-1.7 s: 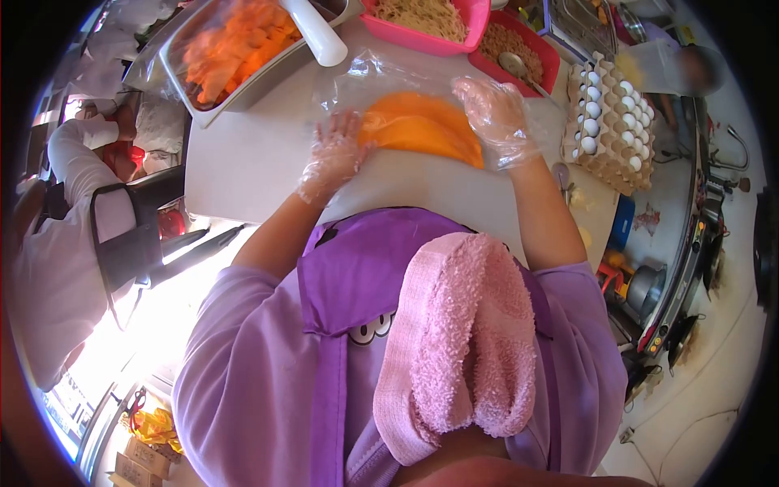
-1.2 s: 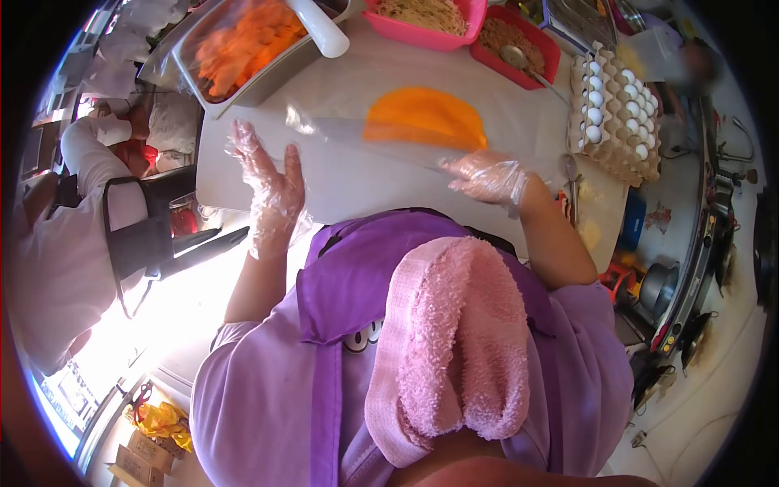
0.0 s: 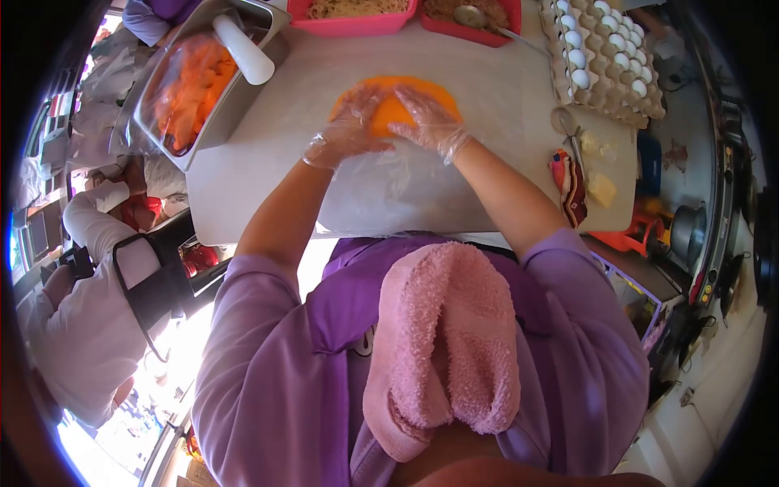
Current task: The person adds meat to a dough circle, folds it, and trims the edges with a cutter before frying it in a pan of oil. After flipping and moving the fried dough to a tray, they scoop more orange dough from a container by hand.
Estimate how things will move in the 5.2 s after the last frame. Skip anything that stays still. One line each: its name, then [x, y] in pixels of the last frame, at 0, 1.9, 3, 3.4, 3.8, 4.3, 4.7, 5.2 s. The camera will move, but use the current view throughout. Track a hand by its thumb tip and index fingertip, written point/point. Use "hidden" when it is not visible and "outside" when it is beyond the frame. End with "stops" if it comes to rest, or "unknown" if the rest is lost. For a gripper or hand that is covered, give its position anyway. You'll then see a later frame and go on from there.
metal wheel cutter: [567, 129] [460, 143] [453, 125] stops
right hand: [392, 126]/[398, 89] [461, 152]/[467, 141] [457, 133]/[464, 128] [458, 133]/[465, 127] [457, 133]/[465, 126] [457, 131]/[464, 123] stops

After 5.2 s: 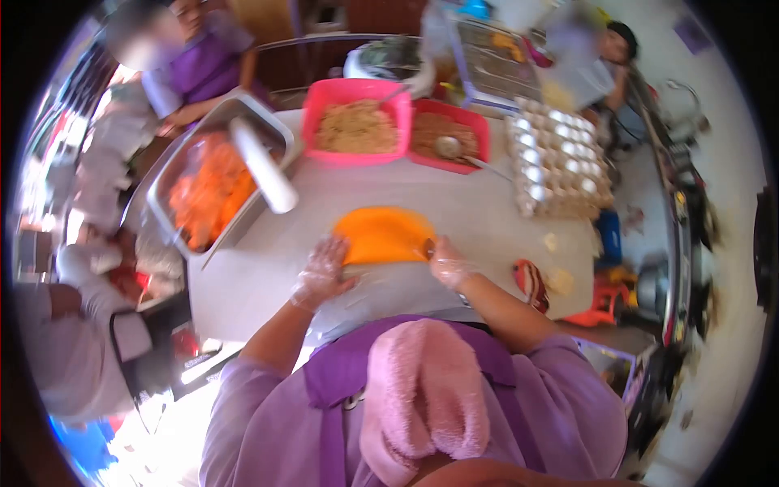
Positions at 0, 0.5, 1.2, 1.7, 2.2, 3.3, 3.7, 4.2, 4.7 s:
metal wheel cutter: [431, 251] [434, 245] [433, 246] [433, 246] [429, 244] [410, 220] [394, 213] [370, 214] [350, 221]
left hand: [353, 280]/[346, 240] [356, 279]/[346, 239] [355, 279]/[345, 239] [356, 280]/[346, 239] [355, 276]/[349, 238] [352, 276]/[345, 238] [353, 276]/[343, 237] [349, 272]/[333, 234] [343, 271]/[325, 234]
right hand: [432, 252]/[437, 247] [435, 250]/[440, 241] [435, 251]/[438, 240] [433, 250]/[439, 240] [434, 250]/[438, 238] [418, 222]/[418, 209] [389, 206]/[405, 208] [385, 214]/[374, 201] [360, 224]/[349, 227]

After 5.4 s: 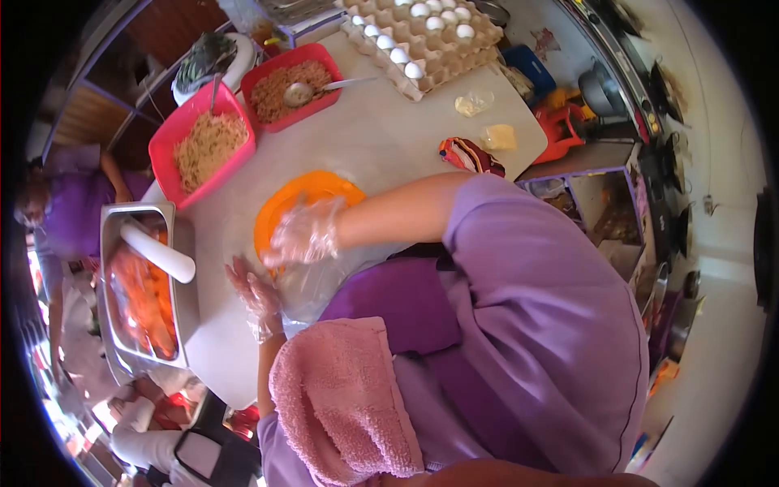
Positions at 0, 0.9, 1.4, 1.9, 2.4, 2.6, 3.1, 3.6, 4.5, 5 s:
metal wheel cutter: [275, 264] [398, 129] stops
strip of orange dough trimming: hidden [273, 204] [283, 195] [227, 239] [127, 298] [147, 288] stops
left hand: [250, 273]/[226, 263] [272, 278]/[266, 264] [240, 265]/[238, 263] [232, 247]/[222, 240] [132, 315]/[121, 317] [206, 293]/[187, 291] [286, 270]/[280, 259] [279, 259]/[272, 255] [273, 245]/[251, 242] [269, 229]/[250, 227]
right hand: [279, 253]/[284, 244] [358, 200]/[347, 187] [342, 163]/[341, 159] [254, 255]/[240, 247] [323, 177]/[320, 183] [344, 206]/[335, 194] [347, 210]/[342, 204] [342, 201]/[346, 190] [333, 196]/[323, 168] [321, 188]/[311, 159]

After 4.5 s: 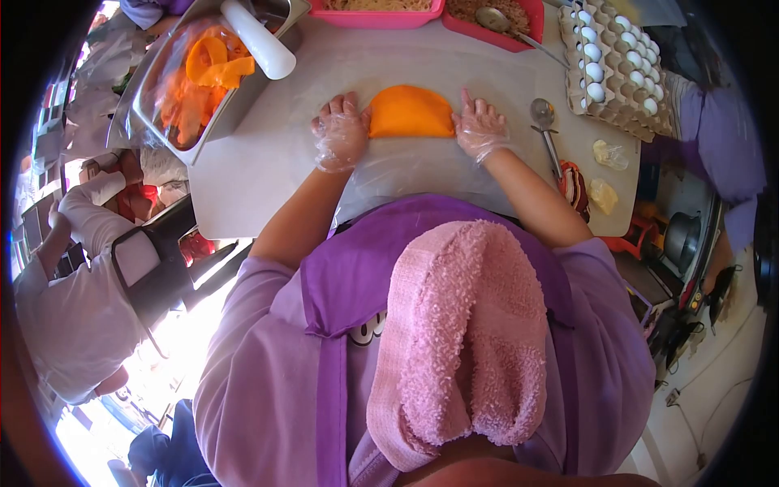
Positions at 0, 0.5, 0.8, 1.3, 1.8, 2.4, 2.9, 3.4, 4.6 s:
left hand: [368, 113]/[350, 95] [378, 97]/[360, 82] [380, 97]/[361, 79] [390, 88]/[372, 66] [399, 82]/[384, 60] [391, 78]/[392, 65] [386, 114]/[387, 83] [333, 76]/[363, 71] [606, 265]/[628, 234]
right hand: [453, 119]/[464, 91] [448, 104]/[460, 75] [446, 106]/[454, 73] [432, 95]/[444, 61] [418, 88]/[430, 49] [403, 88]/[429, 41] [439, 92]/[441, 60] [453, 101]/[451, 84] [592, 427]/[594, 427]

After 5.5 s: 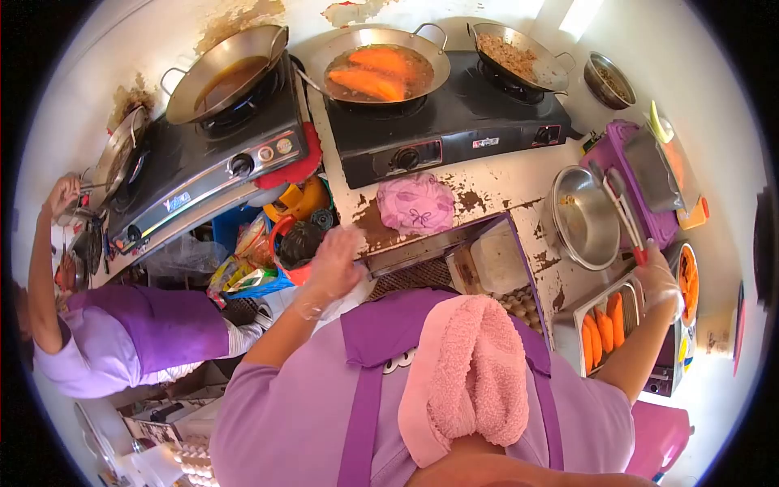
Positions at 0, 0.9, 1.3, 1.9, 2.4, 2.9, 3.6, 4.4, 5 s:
metal tongs with red handles: [626, 217] [416, 64] [411, 56] [408, 52] [416, 51] [426, 53] [436, 57] [422, 57] [425, 56]
fried orange empanada: [382, 61] [379, 50] [380, 50] [370, 47] [379, 47] [384, 51] [388, 63] [384, 57] [381, 67]
left hand: [359, 268]/[358, 230] [394, 245]/[405, 223] stops
right hand: [637, 263]/[648, 238] [455, 82]/[455, 61] [449, 65]/[442, 50] [449, 69]/[447, 54] [457, 72]/[456, 71] [463, 75]/[465, 80] [470, 65]/[479, 72] [459, 71]/[467, 76] [459, 58]/[473, 70]

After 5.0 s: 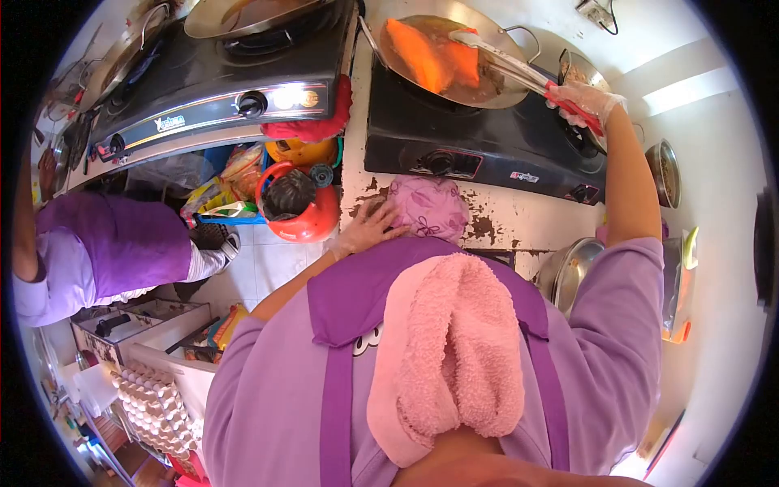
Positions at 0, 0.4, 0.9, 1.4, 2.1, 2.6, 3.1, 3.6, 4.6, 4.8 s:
metal tongs with red handles: [514, 66] [503, 61] [518, 58] [534, 61] [525, 71] [520, 77] [559, 117] [637, 378] [594, 423] [598, 427]
fried orange empanada: [463, 57] [461, 53] [481, 44] [497, 38] [489, 32] [494, 33] [560, 67] [656, 325] [589, 406] [591, 415]
right hand: [549, 89]/[555, 107] [538, 86]/[546, 101] [555, 100]/[558, 109] [565, 109]/[570, 107] [556, 129]/[573, 114] [537, 138]/[554, 130] [546, 140]/[536, 149] [616, 405]/[606, 397] [594, 449]/[600, 445] [597, 449]/[599, 449]

